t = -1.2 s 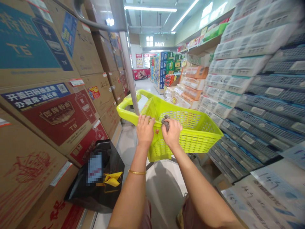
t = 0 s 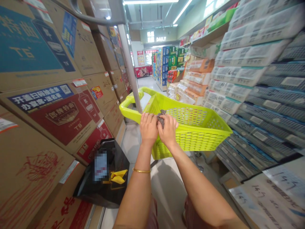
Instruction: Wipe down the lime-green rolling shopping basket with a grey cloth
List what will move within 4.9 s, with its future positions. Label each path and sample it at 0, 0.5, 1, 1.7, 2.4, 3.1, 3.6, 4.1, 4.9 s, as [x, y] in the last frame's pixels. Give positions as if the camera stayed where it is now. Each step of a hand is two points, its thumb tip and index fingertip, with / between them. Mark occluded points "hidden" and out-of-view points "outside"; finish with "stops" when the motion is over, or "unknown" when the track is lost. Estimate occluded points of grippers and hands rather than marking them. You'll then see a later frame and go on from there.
lime-green shopping cart: [171, 122] [170, 121] [170, 123] [171, 122] [168, 121] [167, 120] [163, 120] stops
grey cloth: [162, 119] [175, 122] [161, 119] [162, 120] [173, 122] [166, 122] [175, 124] [160, 123] [162, 123]
left hand: [157, 120]/[158, 117] [156, 120]/[159, 117] [157, 120]/[158, 118] [154, 120]/[158, 117] [151, 120]/[156, 117] [162, 123]/[163, 124] [158, 123]/[160, 123] stops
right hand: [160, 123]/[159, 117] [174, 125]/[173, 121] [161, 123]/[160, 118] [162, 123]/[160, 118] [172, 125]/[170, 121] [165, 125]/[164, 121] [173, 126]/[173, 123] [160, 126]/[159, 122] [160, 125]/[159, 121]

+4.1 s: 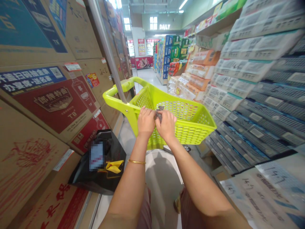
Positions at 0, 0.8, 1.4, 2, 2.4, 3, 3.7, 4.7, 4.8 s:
lime-green shopping cart: [158, 113] [160, 112] [159, 112] [159, 111] [158, 113] [158, 112] [157, 112] [151, 113] [150, 113]
grey cloth: [159, 114] [160, 114] [173, 117] [169, 115] [180, 118] [168, 116] stops
left hand: [154, 113]/[156, 115] [155, 113]/[157, 116] [156, 113]/[158, 115] [164, 117]/[165, 119] [163, 117]/[166, 119] [164, 117]/[165, 119] [164, 117]/[165, 119] [160, 119]/[163, 120] [164, 120]/[166, 122]
right hand: [159, 118]/[158, 114] [159, 117]/[158, 112] [171, 119]/[172, 116] [167, 118]/[165, 114] [178, 120]/[177, 117] [166, 119]/[166, 115] [168, 119]/[167, 115] stops

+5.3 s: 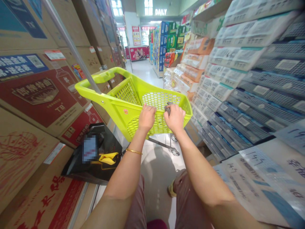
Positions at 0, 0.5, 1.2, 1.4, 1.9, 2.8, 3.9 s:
grey cloth: [168, 108] [159, 110] [172, 109] [159, 110] [173, 109] [170, 110] [174, 111]
left hand: [154, 111]/[157, 112] [155, 111]/[158, 114] [155, 111]/[159, 112] [156, 111]/[158, 114] [155, 111]/[158, 112] [156, 110]/[159, 112] [164, 111]/[165, 114]
right hand: [167, 112]/[167, 108] [159, 112]/[159, 108] [170, 112]/[170, 108] [159, 112]/[159, 109] [171, 112]/[171, 108] [168, 112]/[168, 109] [173, 113]/[173, 110]

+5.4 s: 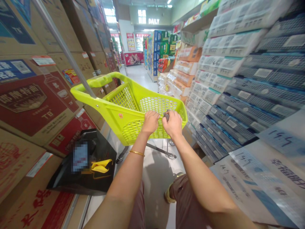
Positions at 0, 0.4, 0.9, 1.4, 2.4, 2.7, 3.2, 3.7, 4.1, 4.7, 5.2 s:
grey cloth: [166, 115] [166, 115] [156, 115] [169, 117] [170, 117] [161, 114] [171, 117] [160, 116] [172, 118] [167, 120] [169, 119]
left hand: [158, 116]/[160, 120] [158, 114]/[159, 118] [153, 115]/[154, 119] [156, 115]/[156, 117] [157, 115]/[159, 118] [157, 116]/[159, 118] [157, 115]/[159, 117] [157, 115]/[158, 118] [159, 115]/[160, 117] [163, 120]/[164, 123] [162, 121]/[161, 124]
right hand: [165, 117]/[166, 115] [164, 118]/[165, 115] [154, 118]/[155, 114] [166, 120]/[167, 117] [168, 121]/[168, 117] [158, 118]/[159, 114] [169, 121]/[169, 117] [160, 120]/[160, 115] [171, 122]/[170, 118] [166, 123]/[165, 119] [169, 123]/[166, 119]

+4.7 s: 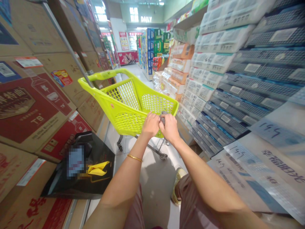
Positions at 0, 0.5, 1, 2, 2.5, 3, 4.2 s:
left hand: [159, 119]/[160, 122] [158, 120]/[157, 123] [157, 121]/[157, 124] [154, 122]/[154, 124] stops
right hand: [161, 121]/[160, 118] [164, 121]/[162, 118] [160, 123]/[158, 119] [156, 125]/[155, 120] [163, 123]/[161, 118] [158, 124]/[158, 120] [160, 123]/[159, 119]

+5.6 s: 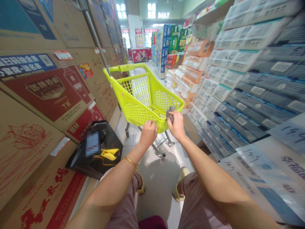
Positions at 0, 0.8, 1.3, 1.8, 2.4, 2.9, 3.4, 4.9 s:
grey cloth: [170, 114] [162, 119] [159, 124] [158, 129] [159, 125] [158, 127] [156, 130] [161, 124]
right hand: [168, 119]/[167, 114] [160, 125]/[159, 122] [160, 130]/[156, 126] [159, 134]/[158, 131] [159, 129]/[158, 126] [158, 130]/[156, 127] [158, 134]/[156, 132] [161, 127]/[161, 123]

